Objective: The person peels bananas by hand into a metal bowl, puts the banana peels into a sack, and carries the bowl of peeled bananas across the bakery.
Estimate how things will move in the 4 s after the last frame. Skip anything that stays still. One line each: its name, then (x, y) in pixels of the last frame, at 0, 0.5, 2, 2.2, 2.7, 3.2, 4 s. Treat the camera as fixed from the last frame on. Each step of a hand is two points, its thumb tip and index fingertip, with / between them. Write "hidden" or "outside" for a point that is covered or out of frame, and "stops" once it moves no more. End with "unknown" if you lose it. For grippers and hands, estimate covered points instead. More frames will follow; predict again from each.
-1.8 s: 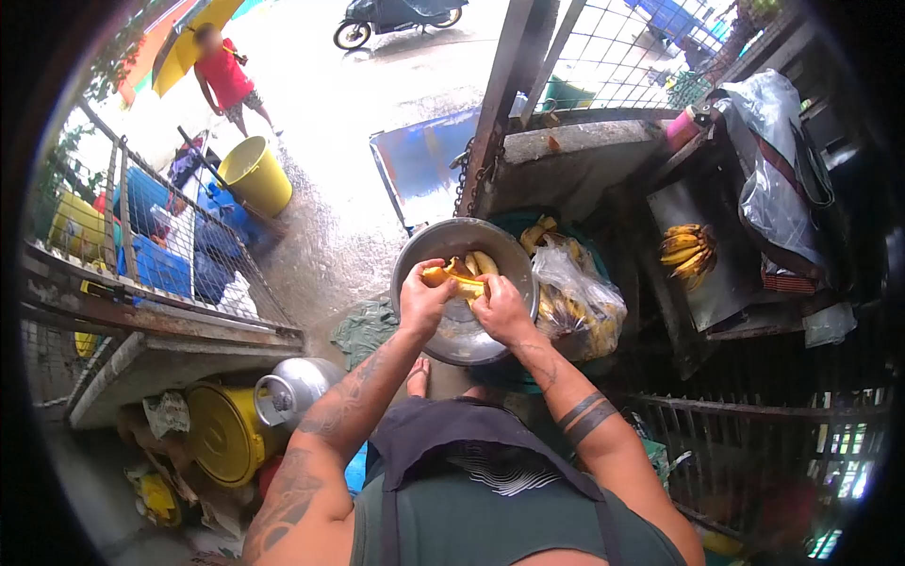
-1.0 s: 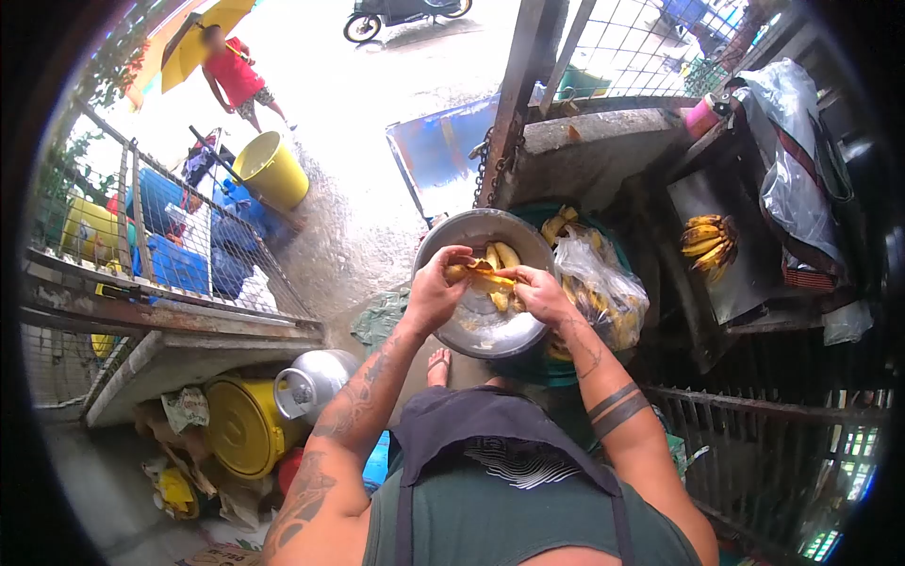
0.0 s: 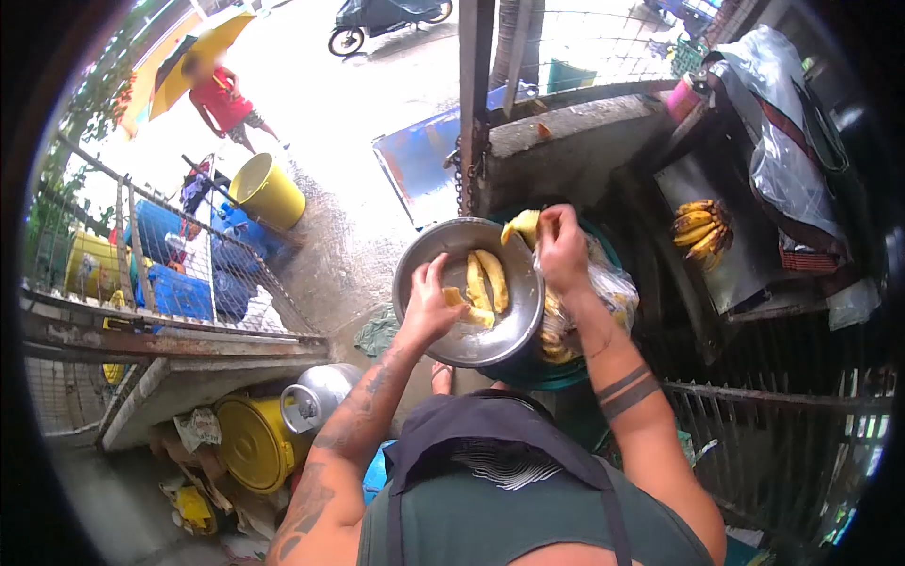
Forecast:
bunch of yellow bananas: (701, 229) (701, 229) (660, 252) (654, 261) (634, 267) (568, 237) (599, 196)
brown-spotted ripe banana: hidden hidden hidden hidden hidden (504, 238) (399, 280)
left hand: (463, 301)/(446, 259) (471, 299)/(452, 261) (664, 219)/(654, 196) (640, 220)/(647, 203) (579, 237)/(580, 222) (499, 221)/(507, 213) (396, 270)/(390, 258)
right hand: (545, 219)/(545, 217) (519, 225)/(518, 213) (693, 229)/(696, 211) (682, 240)/(687, 224) (643, 247)/(645, 226) (551, 211)/(547, 199) (626, 197)/(631, 180)

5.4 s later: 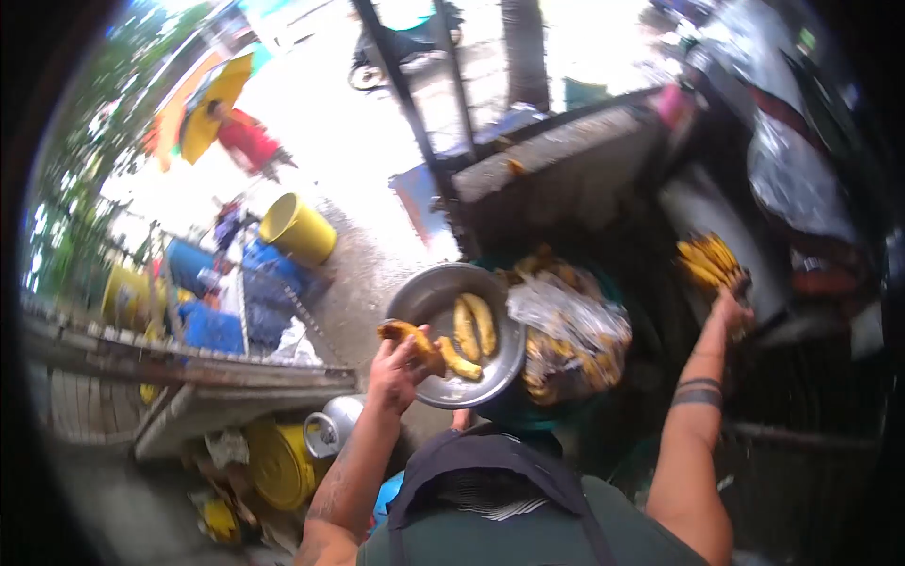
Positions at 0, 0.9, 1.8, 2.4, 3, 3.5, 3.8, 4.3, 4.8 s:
brown-spotted ripe banana: (412, 344) (455, 320) (453, 316) (436, 322) (441, 322) (443, 321) (440, 321) (430, 322) (432, 329)
brown-spotted banana peel: hidden hidden hidden (448, 316) (449, 340) (455, 337) (449, 334) (444, 329) (481, 329)
left hand: (411, 338)/(407, 323) (450, 338)/(454, 318) (450, 335)/(437, 327) (431, 330)/(440, 323) (432, 334)/(443, 324) (436, 334)/(442, 322) (435, 334)/(436, 322) (434, 336)/(440, 325) (434, 332)/(426, 314)
right hand: (724, 285)/(747, 307) (450, 326)/(456, 313) (448, 322)/(458, 315) (442, 334)/(444, 309) (441, 352)/(449, 333) (438, 350)/(453, 333) (434, 345)/(451, 333) (443, 335)/(453, 327) (476, 315)/(479, 313)

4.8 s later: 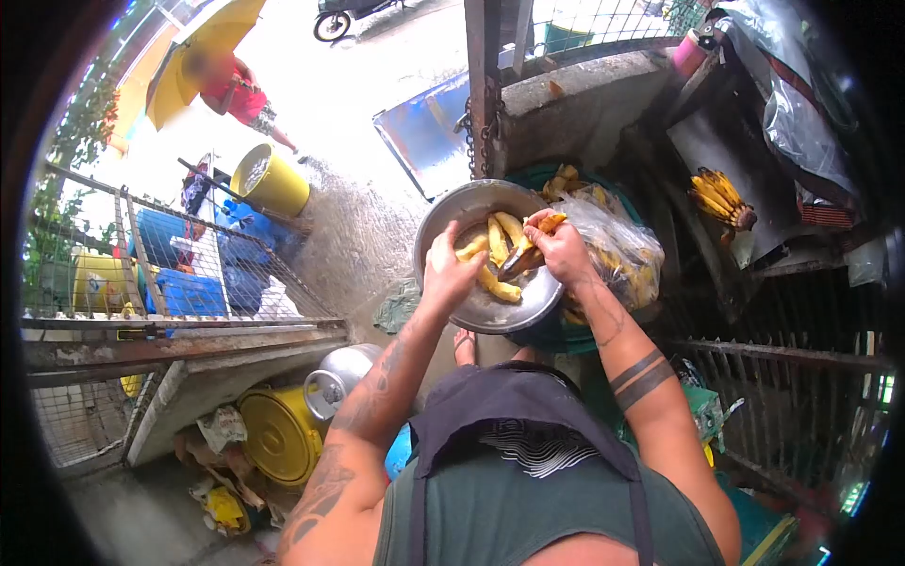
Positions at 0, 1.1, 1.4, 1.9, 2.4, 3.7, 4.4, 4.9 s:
bunch of yellow bananas: (721, 200) (721, 200) (721, 200) (721, 200) (721, 200) (563, 226) (554, 211) (562, 202)
brown-spotted banana peel: (532, 243) (503, 251) (551, 175) hidden hidden hidden hidden hidden
ripe yellow banana: hidden hidden hidden hidden hidden (541, 202) (526, 173) (473, 224)
clear plastic bag of peels: (614, 255) (614, 255) (614, 255) (617, 258) (654, 243) (652, 272) stops
left hand: (479, 250)/(465, 233) (490, 256)/(490, 244) (484, 226)/(482, 212) (551, 239)/(537, 223) (636, 276)/(641, 264) (554, 217)/(541, 202) (526, 163)/(527, 165) (463, 202)/(472, 200)
right hand: (526, 229)/(528, 227) (501, 259)/(502, 240) (540, 185)/(550, 156) (595, 196)/(589, 185) (690, 253)/(684, 245) (570, 192)/(561, 179) (570, 200)/(568, 193) (596, 191)/(597, 185)

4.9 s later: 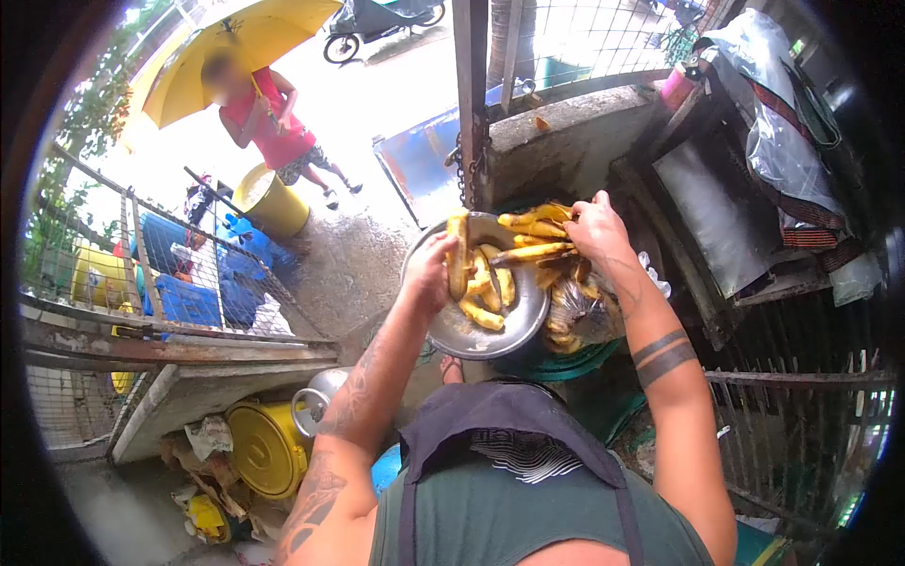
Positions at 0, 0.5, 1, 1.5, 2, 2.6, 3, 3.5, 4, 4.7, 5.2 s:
bunch of yellow bananas: (544, 235) (534, 236) (550, 229) (550, 229) (550, 229) (550, 229) (550, 229) (550, 229) (560, 221) (545, 225) (529, 231)
ripe yellow banana: (457, 255) (471, 265) (485, 263) (489, 259) (481, 259) (461, 268) (460, 268) (477, 273) hidden hidden hidden
yellow banana peel: hidden hidden hidden hidden (501, 249) (480, 272) (483, 263) (492, 261) (616, 195) (597, 238) (557, 183)
clear plastic bag of peels: (587, 307) (587, 307) (587, 307) (587, 307) (587, 307) (587, 307) (587, 307) (587, 307) (587, 307) (633, 289) (610, 293)
left hand: (448, 233)/(457, 231) (466, 254)/(471, 245) (477, 249)/(482, 242) (482, 246)/(487, 240) (467, 247)/(474, 245) (471, 287)/(471, 270) (476, 292)/(475, 277) (479, 294)/(470, 279) (556, 268)/(559, 234) (555, 267)/(536, 237) (528, 276)/(525, 244)
right hand: (577, 225)/(578, 219) (546, 218)/(553, 205) (498, 242)/(492, 246) (502, 245)/(498, 243) (501, 243)/(495, 246) (469, 271)/(478, 269) (472, 278)/(477, 266) (489, 274)/(499, 264) (613, 204)/(614, 194) (600, 257)/(593, 242) (580, 202)/(573, 191)

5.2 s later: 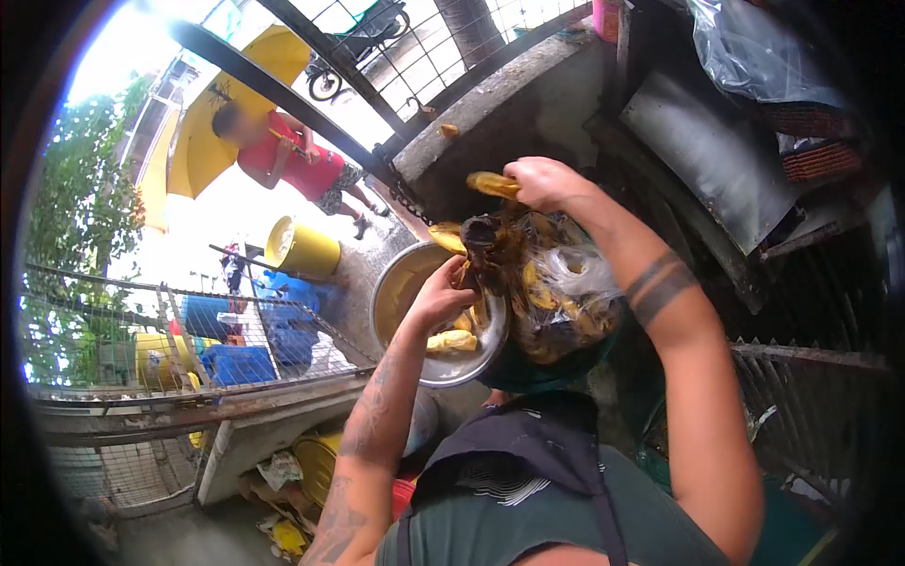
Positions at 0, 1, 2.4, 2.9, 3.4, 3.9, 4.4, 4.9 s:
bunch of yellow bananas: (471, 248) (481, 241) (486, 244) (482, 249) (437, 279) (443, 266) stops
ripe yellow banana: hidden hidden hidden (455, 269) (381, 302) (424, 292) (418, 294) (422, 317)
left hand: (477, 297)/(475, 261) (494, 271)/(486, 249) (486, 278)/(476, 253) (417, 256)/(413, 248) (355, 296)/(353, 278) (413, 298)/(421, 290) (404, 301)/(412, 295) (402, 310)/(410, 305)
right hand: (524, 196)/(517, 185) (491, 246)/(507, 204) (488, 255)/(513, 218) (488, 257)/(513, 219) (443, 274)/(437, 236) (420, 312)/(429, 291) (420, 312)/(425, 292) (427, 318)/(427, 295)

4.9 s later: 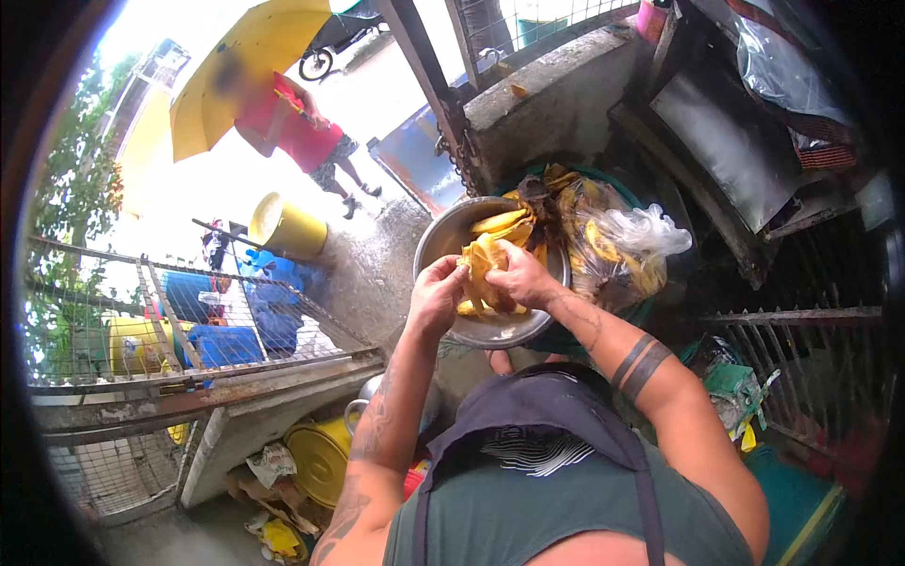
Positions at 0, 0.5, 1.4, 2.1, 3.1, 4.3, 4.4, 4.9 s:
bunch of yellow bananas: (516, 221) (516, 221) (516, 221) (542, 190) (523, 224) (549, 206) (563, 200) (563, 200)
ripe yellow banana: (479, 272) (461, 252) hidden hidden hidden hidden hidden hidden
ripe yellow banana: hidden hidden hidden (527, 201) (492, 253) (480, 252) (488, 248) (495, 234)
left hand: (460, 263)/(466, 259) (444, 246)/(450, 237) (491, 235)/(491, 227) (530, 218)/(520, 194) (479, 219)/(484, 214) (479, 249)/(479, 230) (488, 243)/(488, 229) (479, 217)/(495, 213)
right hand: (487, 272)/(482, 251) (502, 258)/(502, 232) (536, 181)/(540, 171) (553, 183)/(567, 148) (539, 219)/(547, 190) (551, 197)/(561, 174) (508, 227)/(509, 208) (511, 207)/(505, 209)

